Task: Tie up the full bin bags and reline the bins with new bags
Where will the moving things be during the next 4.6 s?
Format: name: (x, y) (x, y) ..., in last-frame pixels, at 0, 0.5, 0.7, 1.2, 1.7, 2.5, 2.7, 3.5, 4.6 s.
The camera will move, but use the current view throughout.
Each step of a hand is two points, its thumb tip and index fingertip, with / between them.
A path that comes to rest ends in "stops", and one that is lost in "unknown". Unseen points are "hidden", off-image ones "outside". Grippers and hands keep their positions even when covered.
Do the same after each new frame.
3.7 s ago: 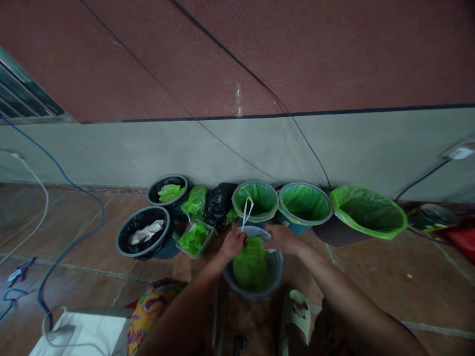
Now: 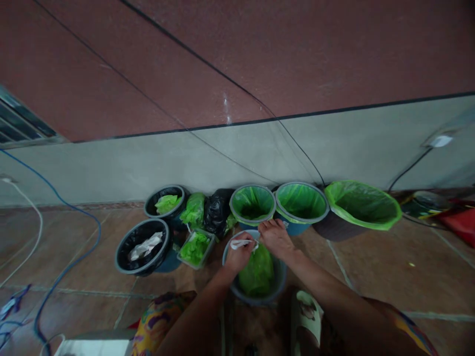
right hand: (263, 233)/(260, 232) (274, 226)/(270, 215) (257, 233)/(260, 241) (257, 243)/(261, 253) (258, 241)/(262, 252) (251, 240)/(250, 242) (253, 246)/(246, 242) (257, 251)/(259, 258) (252, 246)/(255, 253)

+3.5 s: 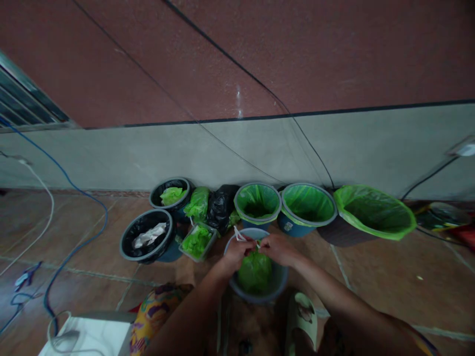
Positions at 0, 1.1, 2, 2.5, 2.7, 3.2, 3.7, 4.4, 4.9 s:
filled green drawstring bin bag: (255, 271) (257, 271) (255, 268) (257, 270) (257, 271) (248, 248) (209, 191) (205, 192) (214, 196)
left hand: (258, 245)/(253, 244) (255, 243)/(256, 244) (249, 240)/(250, 244) unknown
right hand: (260, 249)/(262, 256) (256, 244)/(258, 252) (268, 245)/(263, 245) unknown

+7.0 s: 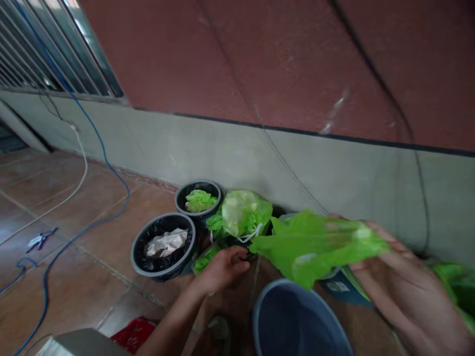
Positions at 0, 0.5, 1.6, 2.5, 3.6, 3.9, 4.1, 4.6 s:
empty green bin bag: (315, 247) hidden outside outside outside outside outside outside
left hand: (248, 268)/(249, 261) outside/(399, 353) (312, 321)/(324, 327) (337, 337)/(340, 339) (317, 297)/(326, 288) (297, 298)/(312, 288) (279, 292)/(295, 280) (263, 268)/(264, 258)
right hand: (364, 245)/(358, 233) outside (394, 343)/(387, 348) outside/(381, 334) outside outside outside outside

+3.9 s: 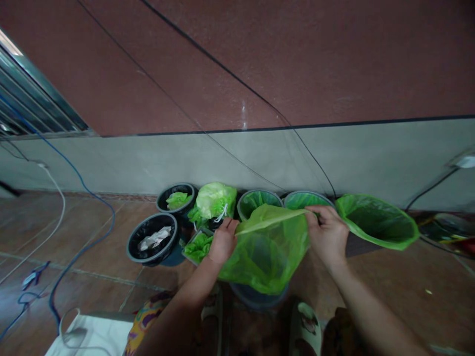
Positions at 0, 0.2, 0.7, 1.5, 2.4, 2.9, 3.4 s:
empty green bin bag: (266, 247) (270, 242) (274, 224) (262, 233) (256, 276) (251, 285) (252, 274)
left hand: (233, 233)/(241, 225) (223, 233)/(232, 224) (213, 223)/(214, 218) (205, 229)/(210, 227) unknown
right hand: (309, 213)/(304, 212) (321, 212)/(317, 211) (345, 212)/(343, 210) (311, 246)/(313, 253) (263, 266)/(263, 253) unknown

